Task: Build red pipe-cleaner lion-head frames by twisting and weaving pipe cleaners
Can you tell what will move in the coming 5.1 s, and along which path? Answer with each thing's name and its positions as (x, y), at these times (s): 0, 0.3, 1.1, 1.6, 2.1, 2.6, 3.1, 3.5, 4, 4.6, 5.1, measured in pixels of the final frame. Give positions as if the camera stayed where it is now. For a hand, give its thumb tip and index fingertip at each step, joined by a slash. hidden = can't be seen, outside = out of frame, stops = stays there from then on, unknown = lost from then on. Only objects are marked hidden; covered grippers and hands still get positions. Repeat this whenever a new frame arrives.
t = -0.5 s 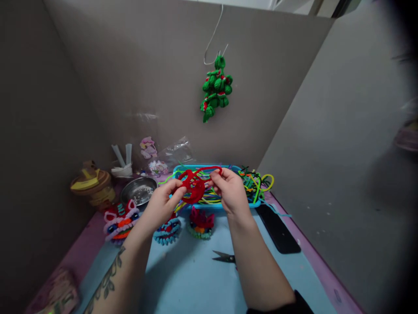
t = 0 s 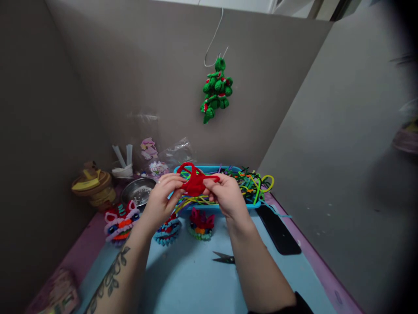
red pipe-cleaner frame: (193, 181) (193, 183) (186, 175) (183, 179) (186, 177) (189, 183) (194, 186) (193, 187) (189, 183) (184, 180) (184, 181)
left hand: (183, 190)/(186, 190) (184, 187)/(184, 191) (180, 181)/(178, 186) (177, 178)/(175, 182) (183, 181)/(180, 184) (185, 182)/(184, 187) (192, 190)/(194, 192) (192, 191)/(194, 191) (189, 188)/(189, 195) (178, 181)/(179, 186) (179, 182)/(179, 185)
right hand: (204, 180)/(207, 186) (196, 185)/(199, 184) (180, 200)/(172, 200) (175, 230)/(166, 236) (181, 197)/(172, 197) (194, 221)/(186, 229) (198, 183)/(195, 185) (197, 182)/(195, 186) (194, 185)/(189, 187) (199, 197)/(180, 193) (194, 196)/(187, 195)

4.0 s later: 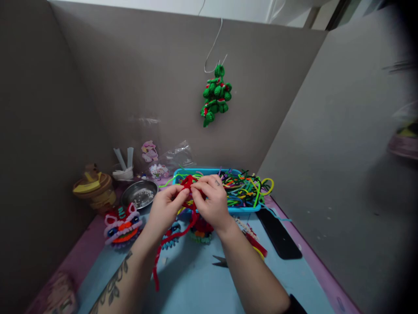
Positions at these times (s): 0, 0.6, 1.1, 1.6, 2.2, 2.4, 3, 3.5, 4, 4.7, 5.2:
red pipe-cleaner frame: (189, 186) (185, 183) (184, 184) (189, 182) (187, 184) (184, 184) (185, 178) (188, 185) (191, 190) (195, 193) (193, 193)
left hand: (189, 191)/(190, 198) (179, 184)/(180, 189) (180, 185)/(179, 188) (188, 189)/(188, 190) (188, 191)/(189, 192) (187, 188)/(186, 188) (185, 190)/(183, 189) (191, 192)/(192, 195) (188, 191)/(187, 196) (189, 197)/(189, 200) (190, 197)/(187, 203)
right hand: (194, 188)/(189, 190) (199, 199)/(181, 196) (194, 199)/(188, 197) (194, 188)/(188, 187) (192, 190)/(187, 190) (193, 189)/(187, 189) (189, 187)/(187, 189) (195, 182)/(193, 185) (197, 180)/(196, 184) (199, 180)/(202, 180) (193, 185)/(196, 185)

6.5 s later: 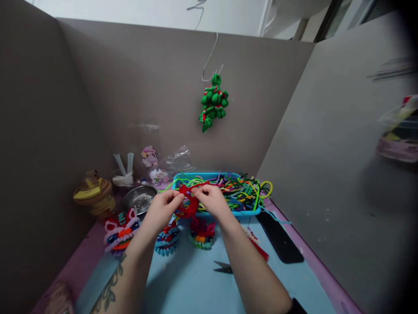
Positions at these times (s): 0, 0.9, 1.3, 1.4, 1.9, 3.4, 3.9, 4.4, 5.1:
red pipe-cleaner frame: (187, 201) (188, 203) (184, 186) (184, 186) (193, 192) (189, 187) (189, 193) stops
left hand: (184, 196)/(180, 206) (179, 195)/(175, 205) (186, 199)/(186, 202) (187, 200)/(188, 202) (189, 199)/(192, 201) (184, 191)/(183, 198) (185, 191)/(184, 199) (189, 194)/(189, 201) (189, 198)/(189, 203)
right hand: (192, 189)/(196, 198) (210, 193)/(208, 193) (222, 179)/(222, 180) (224, 179)/(224, 179) (202, 187)/(202, 189) (188, 201)/(182, 200) (208, 194)/(195, 197) (195, 193)/(189, 189) (194, 192)/(192, 197)

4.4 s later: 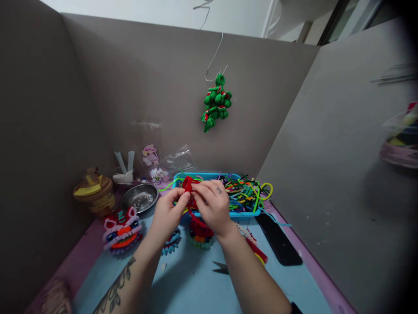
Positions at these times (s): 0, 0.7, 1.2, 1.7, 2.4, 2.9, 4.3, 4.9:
left hand: (189, 193)/(190, 200) (189, 197)/(190, 202) (182, 190)/(183, 196) (181, 189)/(181, 196) (191, 195)/(191, 203) (185, 193)/(189, 193) (186, 195)/(188, 195) (186, 193)/(187, 198)
right hand: (196, 192)/(190, 188) (195, 192)/(192, 196) (181, 207)/(178, 209) (231, 179)/(211, 171) (194, 188)/(196, 192) (195, 188)/(198, 196) unknown

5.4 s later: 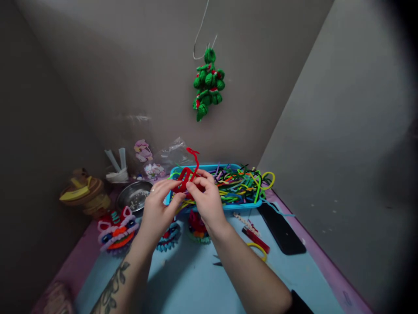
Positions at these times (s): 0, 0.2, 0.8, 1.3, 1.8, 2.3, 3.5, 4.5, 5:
red pipe-cleaner frame: (185, 182) (181, 186) (183, 188) (188, 190) (186, 187) (185, 189) (190, 201) (186, 195) (187, 190)
left hand: (181, 192)/(181, 185) (179, 191)/(179, 189) (184, 193)/(185, 196) (184, 195)/(185, 197) (181, 195)/(182, 186) (182, 194)/(182, 187) (181, 198)/(181, 201) (177, 194)/(179, 193) (180, 194)/(181, 196)
right hand: (188, 182)/(189, 189) (186, 184)/(185, 192) (189, 183)/(190, 186) (192, 183)/(192, 188) (189, 183)/(191, 191) (186, 186)/(188, 192) (204, 180)/(203, 184) (183, 200)/(179, 195) (191, 191)/(191, 176)

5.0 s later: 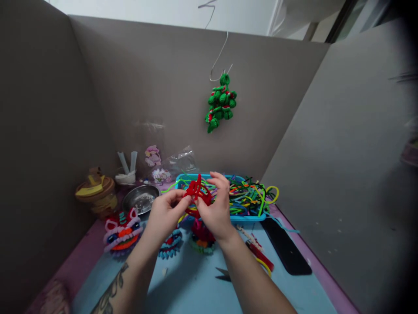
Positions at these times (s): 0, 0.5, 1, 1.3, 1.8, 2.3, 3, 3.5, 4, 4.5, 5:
red pipe-cleaner frame: (197, 195) (192, 188) (197, 197) (200, 197) (196, 194) (194, 196) (191, 194) (203, 195) (201, 190) (199, 193) (200, 189)
right hand: (201, 196)/(203, 182) (189, 211)/(181, 216) (202, 192)/(199, 193) (201, 192)/(199, 196) (199, 194)/(194, 196) (191, 215)/(193, 201) (201, 198)/(195, 201) (213, 187)/(211, 180) (205, 192)/(200, 194) (204, 198)/(195, 195) (200, 193)/(197, 198)

